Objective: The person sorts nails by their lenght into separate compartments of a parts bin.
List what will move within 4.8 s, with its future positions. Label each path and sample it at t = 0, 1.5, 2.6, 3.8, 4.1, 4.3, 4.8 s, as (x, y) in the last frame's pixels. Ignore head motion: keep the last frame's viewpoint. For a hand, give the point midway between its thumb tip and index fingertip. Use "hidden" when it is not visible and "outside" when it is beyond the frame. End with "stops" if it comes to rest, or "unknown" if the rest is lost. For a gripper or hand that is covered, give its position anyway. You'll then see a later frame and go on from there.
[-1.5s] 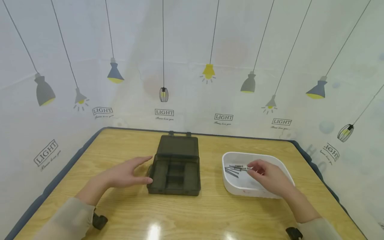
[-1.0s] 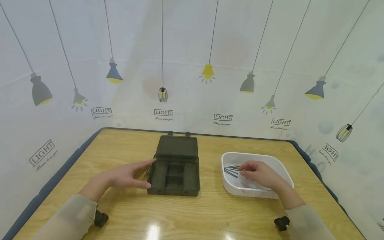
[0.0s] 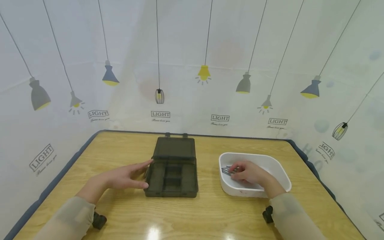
long dark nail: hidden (229, 167) (214, 149) (173, 159) (167, 163) (163, 168) (159, 174)
right hand: (229, 173) (232, 169) (217, 153) (177, 159) (171, 162) (167, 165) (164, 168)

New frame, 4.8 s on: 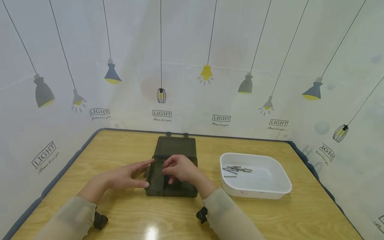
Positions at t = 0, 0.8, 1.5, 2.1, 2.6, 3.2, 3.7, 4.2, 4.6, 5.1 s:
long dark nail: (160, 173) (151, 186) stops
long dark nail: (230, 177) (230, 177) (230, 177) (230, 177) (230, 177) (229, 179) (229, 178) (232, 172) (235, 168) (239, 164)
right hand: (165, 167) (191, 157) (234, 158) (231, 170) (229, 175) (229, 176) (230, 175) (231, 171) (234, 167) (237, 162)

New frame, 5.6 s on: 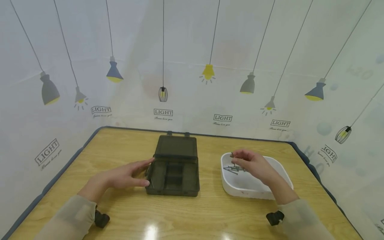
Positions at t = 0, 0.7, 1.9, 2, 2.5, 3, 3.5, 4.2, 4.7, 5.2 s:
long dark nail: (232, 157) (204, 160) (164, 166) (164, 167) (162, 171) (156, 181) stops
right hand: (230, 156) (207, 153) (168, 160) (167, 160) (165, 164) (167, 162) (192, 156) (231, 159) (236, 167) (236, 172)

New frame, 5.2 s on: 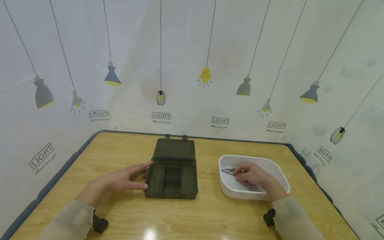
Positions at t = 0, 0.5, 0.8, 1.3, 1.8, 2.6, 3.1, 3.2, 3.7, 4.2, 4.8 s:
long dark nail: (228, 173) (228, 173) (228, 173) (229, 175) (230, 175) (230, 171) (232, 166) (232, 164) (225, 156) (214, 154) (196, 156)
right hand: (233, 174) (233, 174) (233, 175) (234, 176) (235, 174) (233, 172) (235, 167) (235, 165) (227, 159) (216, 158) (197, 159)

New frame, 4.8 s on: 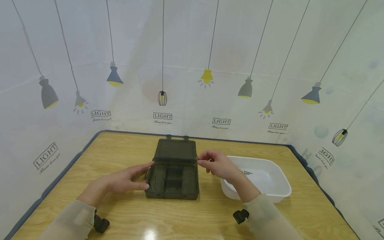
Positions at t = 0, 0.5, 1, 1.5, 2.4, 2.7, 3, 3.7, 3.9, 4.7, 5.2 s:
long dark nail: (197, 157) (183, 155) (174, 157) (166, 162) (158, 175) (157, 184) (157, 184) hidden hidden hidden hidden
right hand: (198, 160) (185, 160) (177, 162) (169, 165) (163, 170) (164, 169) (174, 165) (228, 159) (234, 163) (234, 172) (233, 174)

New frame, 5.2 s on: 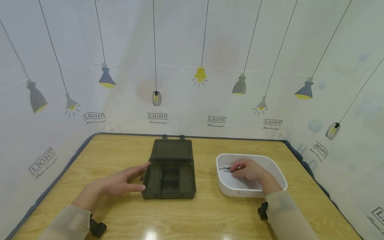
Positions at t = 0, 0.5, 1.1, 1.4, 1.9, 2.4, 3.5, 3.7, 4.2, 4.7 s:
long dark nail: (228, 172) (229, 175) (229, 170) (229, 166) (229, 159) (216, 155) (178, 168) (175, 170) (165, 174) (160, 176)
right hand: (230, 171) (231, 172) (232, 170) (230, 166) (228, 158) (216, 156) (180, 165) (177, 166) (169, 167) (162, 169)

